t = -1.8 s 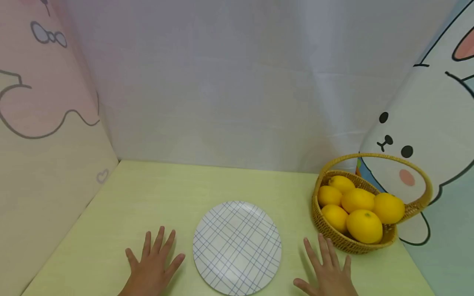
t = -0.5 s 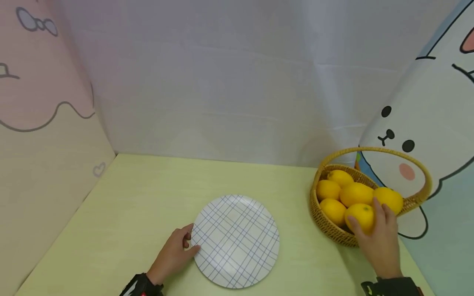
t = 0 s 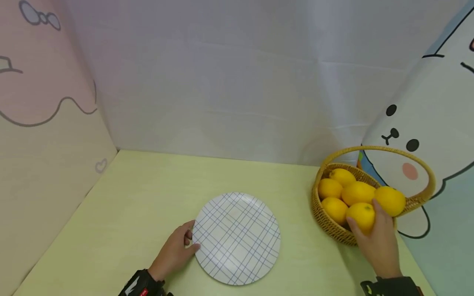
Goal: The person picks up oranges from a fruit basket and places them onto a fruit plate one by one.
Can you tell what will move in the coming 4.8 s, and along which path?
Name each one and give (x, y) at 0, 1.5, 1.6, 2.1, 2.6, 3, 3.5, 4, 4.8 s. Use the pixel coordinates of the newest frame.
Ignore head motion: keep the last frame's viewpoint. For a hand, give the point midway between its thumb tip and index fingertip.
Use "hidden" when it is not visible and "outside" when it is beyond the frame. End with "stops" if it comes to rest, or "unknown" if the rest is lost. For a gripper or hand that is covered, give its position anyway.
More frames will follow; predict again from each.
yellow orange: (362, 218) (289, 191) (282, 189) (244, 193) (225, 198) (218, 200) stops
right hand: (362, 208) (285, 185) (276, 185) (238, 190) (217, 197) (210, 198) (209, 198) (210, 198) (238, 194)

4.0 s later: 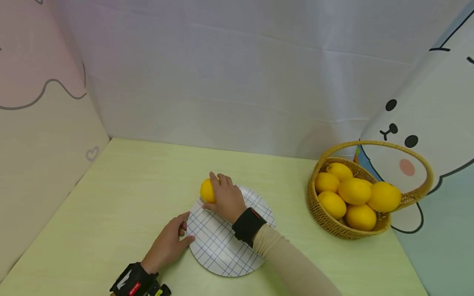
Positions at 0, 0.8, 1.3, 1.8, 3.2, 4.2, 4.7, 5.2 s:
yellow orange: (355, 191) (355, 191) (355, 191) (355, 191) (352, 188) (342, 182) (304, 192) (259, 202)
right hand: (206, 189) (234, 186) (295, 179) (331, 174) (343, 189) (336, 183) (296, 192) (252, 204)

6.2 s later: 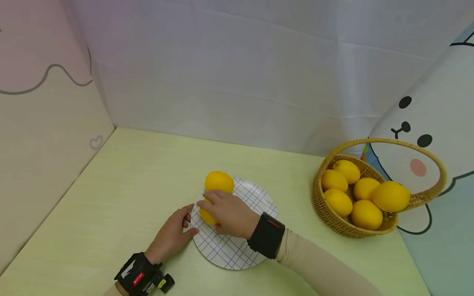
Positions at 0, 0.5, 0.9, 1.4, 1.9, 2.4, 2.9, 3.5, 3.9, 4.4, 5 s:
yellow orange: (212, 211) (207, 208) (204, 206) (204, 204) (203, 202) stops
right hand: (205, 215) (199, 210) (197, 207) (197, 202) (197, 201) (204, 199) (242, 188) (322, 172) (367, 172) (385, 180) (379, 188)

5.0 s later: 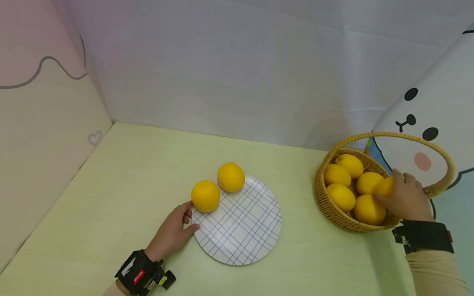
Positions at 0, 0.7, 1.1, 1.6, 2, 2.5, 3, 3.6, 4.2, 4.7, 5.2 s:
yellow orange: (391, 191) (390, 191) (390, 191) (387, 188) (371, 182) (331, 187) (286, 200) (244, 224) (219, 234) (211, 230) (206, 233)
right hand: (383, 183) (379, 187) (379, 187) (377, 182) (364, 177) (323, 186) (275, 203) (235, 233) (211, 245) (203, 242) (197, 245)

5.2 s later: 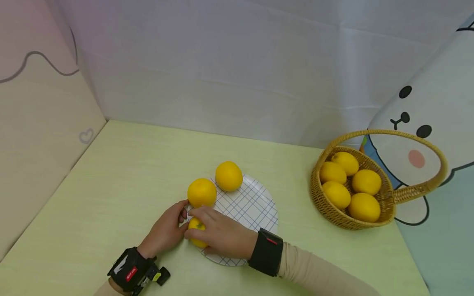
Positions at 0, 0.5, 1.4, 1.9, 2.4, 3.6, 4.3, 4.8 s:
right hand: (193, 245) (191, 242) (207, 226) (266, 189) (321, 175) (326, 193) (327, 194) (335, 189)

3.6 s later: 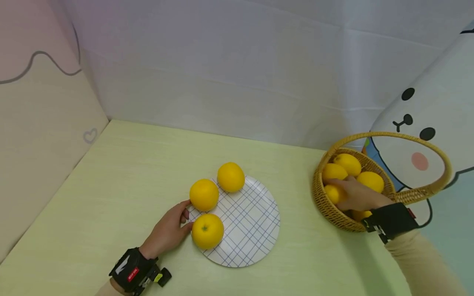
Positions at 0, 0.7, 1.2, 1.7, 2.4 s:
right hand: (328, 194) (328, 196) (336, 191) (336, 187) unknown

